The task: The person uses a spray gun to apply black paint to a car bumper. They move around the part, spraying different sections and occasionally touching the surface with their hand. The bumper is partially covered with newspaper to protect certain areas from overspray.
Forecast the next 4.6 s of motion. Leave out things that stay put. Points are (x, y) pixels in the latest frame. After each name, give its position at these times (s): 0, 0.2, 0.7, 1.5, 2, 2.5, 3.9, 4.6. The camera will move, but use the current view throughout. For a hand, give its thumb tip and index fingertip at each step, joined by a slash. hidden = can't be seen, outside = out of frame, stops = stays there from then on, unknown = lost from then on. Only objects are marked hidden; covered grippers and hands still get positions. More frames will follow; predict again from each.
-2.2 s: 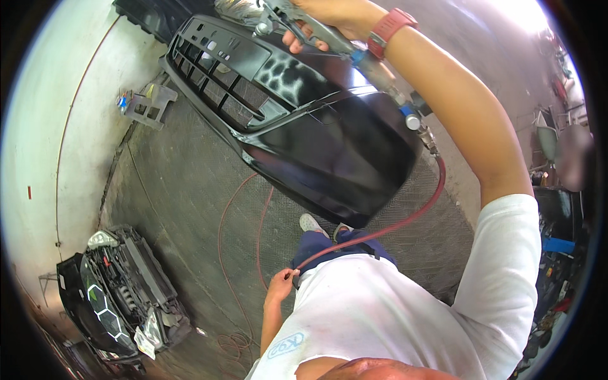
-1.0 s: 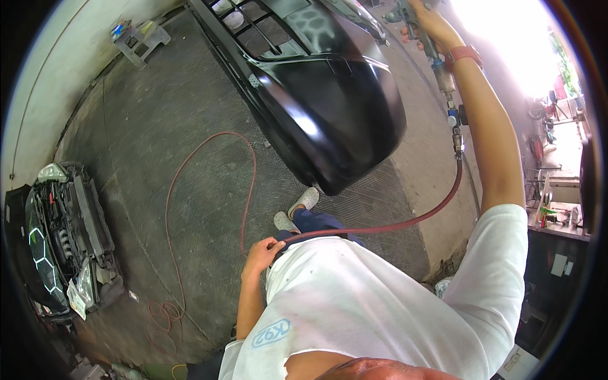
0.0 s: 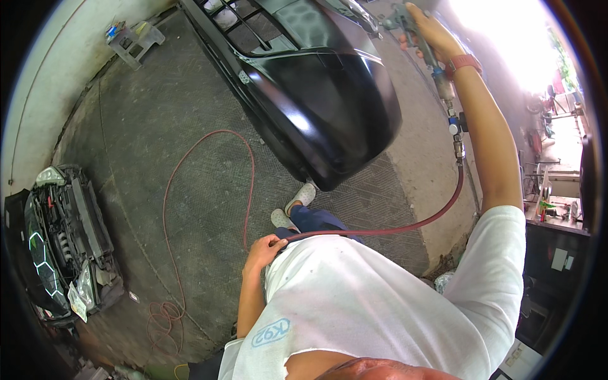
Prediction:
metal spray gun with paint cup: (409, 21) (422, 26) (298, 42) (417, 46) (410, 62) (325, 137) (327, 148) (440, 86)
red air hose: (371, 232) (370, 229) (351, 244) (388, 246) (389, 251) (370, 272) (368, 271) (385, 256)
left hand: (286, 242)/(279, 244) (285, 241)/(278, 244) (280, 249)/(274, 251) (311, 255)/(302, 258) (323, 269)/(316, 274) (318, 292)/(313, 300) (319, 289)/(314, 296) (332, 274)/(324, 280)
right hand: (410, 6)/(413, 17) (413, 14)/(414, 33) (289, 16)/(302, 48) (418, 36)/(410, 53) (408, 57)/(400, 70) (310, 109)/(309, 130) (329, 150)/(320, 153) (437, 83)/(429, 91)

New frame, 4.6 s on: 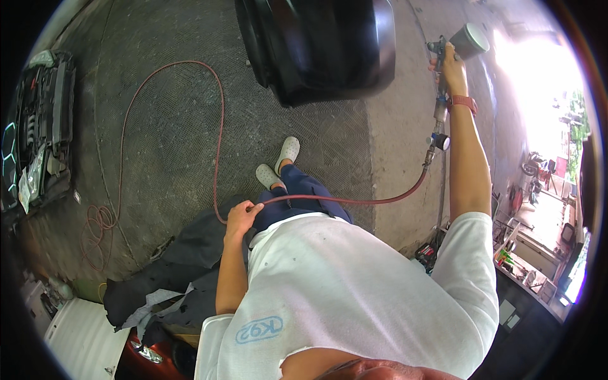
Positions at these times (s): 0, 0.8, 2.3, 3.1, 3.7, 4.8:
metal spray gun with paint cup: (448, 49) (341, 61) (397, 89) (408, 104) (332, 125) (358, 131)
red air hose: (328, 199) (303, 220) (336, 223) (341, 222) (312, 234) (305, 220)
left hand: (262, 206)/(253, 211) (246, 226)/(239, 233) (276, 237)/(269, 244) (278, 241)/(270, 249) (265, 252)/(256, 259) (267, 250)/(260, 257)
right hand: (446, 42)/(435, 52) (341, 61)/(331, 69) (397, 96)/(387, 98) (408, 108)/(397, 110) (329, 136)/(323, 125) (352, 141)/(351, 128)

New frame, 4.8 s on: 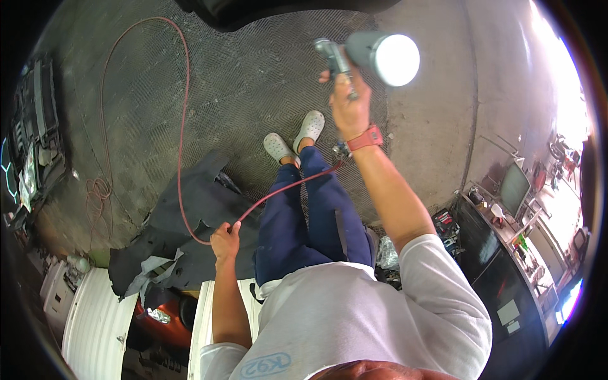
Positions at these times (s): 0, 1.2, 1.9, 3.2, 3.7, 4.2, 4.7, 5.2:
metal spray gun with paint cup: (350, 57) (391, 48) (370, 52) (253, 81) (413, 63) (413, 48) (419, 36) hidden
red air hose: (271, 194) (271, 165) (236, 139) (245, 202) (355, 185) (397, 134) (434, 98) (484, 61)
left hand: (238, 223)/(231, 230) (253, 216)/(243, 215) (256, 199)/(239, 178) (219, 219)/(218, 211) (314, 199)/(313, 191) (377, 149)/(375, 140) (403, 113)/(400, 108) (422, 88)/(414, 90)
right hand: (339, 73)/(339, 52) (387, 51)/(377, 47) (362, 49)/(359, 43) (254, 102)/(249, 74) (404, 75)/(403, 65) (409, 67)/(407, 54) (430, 56)/(423, 45) unknown

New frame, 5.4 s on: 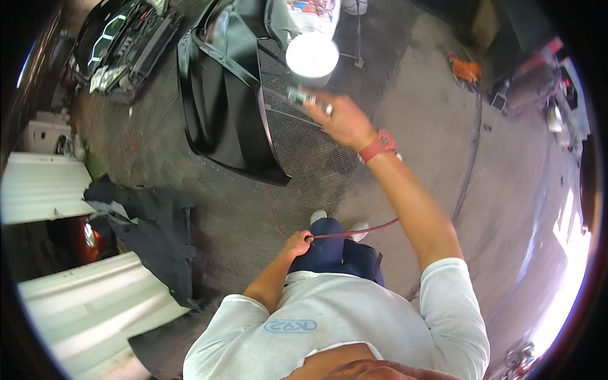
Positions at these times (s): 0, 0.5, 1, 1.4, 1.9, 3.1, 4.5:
metal spray gun with paint cup: (310, 84) outside outside outside outside outside (327, 91)
red air hose: (344, 234) (395, 143) (406, 63) (421, 24) (429, 18) (427, 11) hidden
left hand: (313, 238)/(311, 236) (358, 175)/(356, 175) (361, 130)/(359, 132) (374, 95)/(373, 99) (374, 86)/(373, 91) (390, 99)/(388, 102) (319, 64)/(313, 63)
right hand: (306, 105)/(305, 92) outside/(283, 1) outside outside outside outside (360, 124)/(352, 118)

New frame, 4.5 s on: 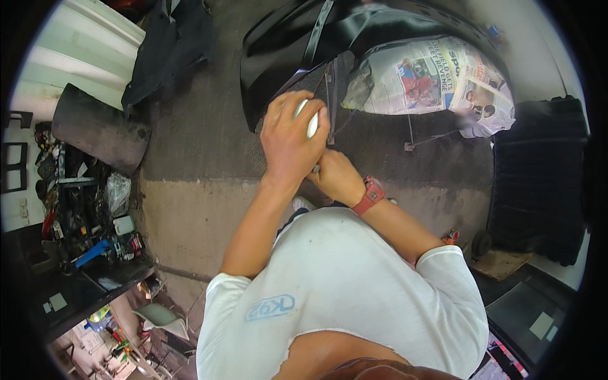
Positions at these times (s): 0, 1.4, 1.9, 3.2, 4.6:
metal spray gun with paint cup: (309, 128) (360, 68) (324, 39) outside outside
red air hose: hidden hidden (287, 88) (365, 133) (421, 86)
left hand: (320, 112)/(319, 106) (389, 64)/(389, 57) (359, 42)/(353, 30) (320, 176)/(320, 174) (358, 124)/(356, 131)
right hand: (300, 168)/(307, 159) (346, 126)/(345, 121) (316, 101)/(310, 83) outside outside

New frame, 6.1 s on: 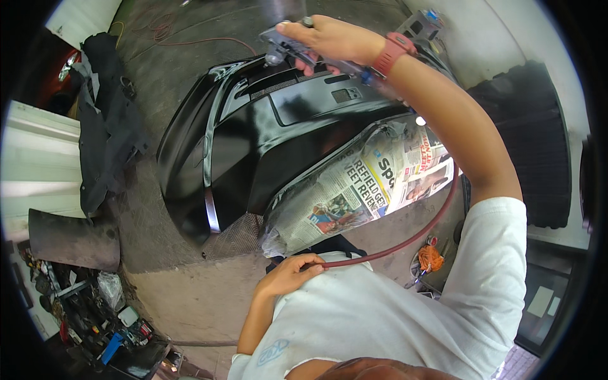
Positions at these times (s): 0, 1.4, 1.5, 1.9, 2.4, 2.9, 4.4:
metal spray gun with paint cup: (283, 38) (380, 33) (379, 33) (386, 28) (343, 32) (324, 36) (405, 20)
red air hose: (399, 247) (448, 231) (445, 234) (415, 256) (397, 270) (390, 279) (396, 290)
left hand: (323, 269)/(324, 266) (369, 250)/(370, 247) (367, 251)/(368, 249) (338, 263)/(343, 260) (329, 268)/(336, 265) (326, 270)/(334, 268) (324, 265)/(330, 261)
right hand: (280, 29)/(295, 55) (374, 36)/(393, 59) (373, 36)/(392, 59) (373, 35)/(396, 55) (333, 40)/(362, 64) (314, 44)/(345, 64) (399, 16)/(404, 35)

